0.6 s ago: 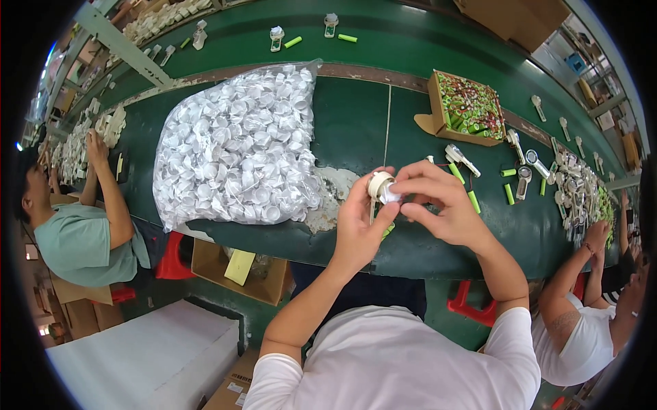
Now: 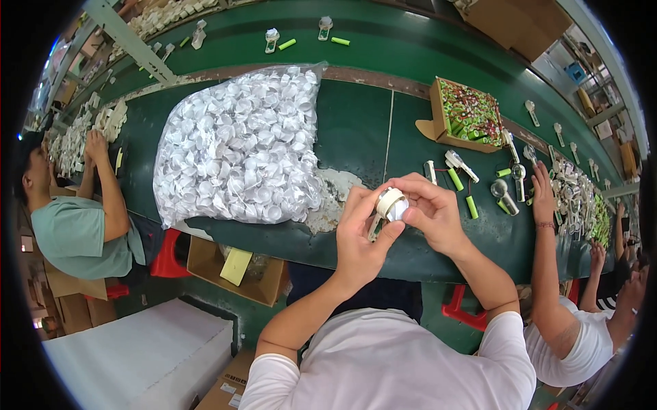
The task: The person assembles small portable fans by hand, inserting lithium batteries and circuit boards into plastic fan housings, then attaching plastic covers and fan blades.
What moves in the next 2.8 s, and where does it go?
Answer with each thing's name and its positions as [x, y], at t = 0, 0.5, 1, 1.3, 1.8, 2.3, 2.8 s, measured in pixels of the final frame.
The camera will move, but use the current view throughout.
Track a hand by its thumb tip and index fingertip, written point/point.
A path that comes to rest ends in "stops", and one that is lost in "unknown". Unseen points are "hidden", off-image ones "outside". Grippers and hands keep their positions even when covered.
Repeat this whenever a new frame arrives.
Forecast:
white fan housing with wired green battery: [387, 205] [412, 37] stops
small white fan blade: [397, 210] [419, 36] stops
white fan housing with wired green battery: [431, 172] [431, 172] [431, 172] [451, 195] [415, 154] [384, 188] [380, 195]
small white fan blade: hidden hidden [358, 197] [410, 225] [410, 223] [404, 190] [388, 202]
left hand: [405, 223]/[391, 184] [400, 240]/[401, 229] [361, 216]/[364, 208] [415, 204]/[436, 189] [395, 154]/[399, 138] [349, 160]/[365, 167] [388, 203]/[378, 184]
right hand: [401, 214]/[391, 182] [364, 148]/[359, 133] [359, 206]/[368, 205] [410, 228]/[423, 224] [412, 233]/[418, 222] [405, 204]/[409, 183] [395, 217]/[392, 187]

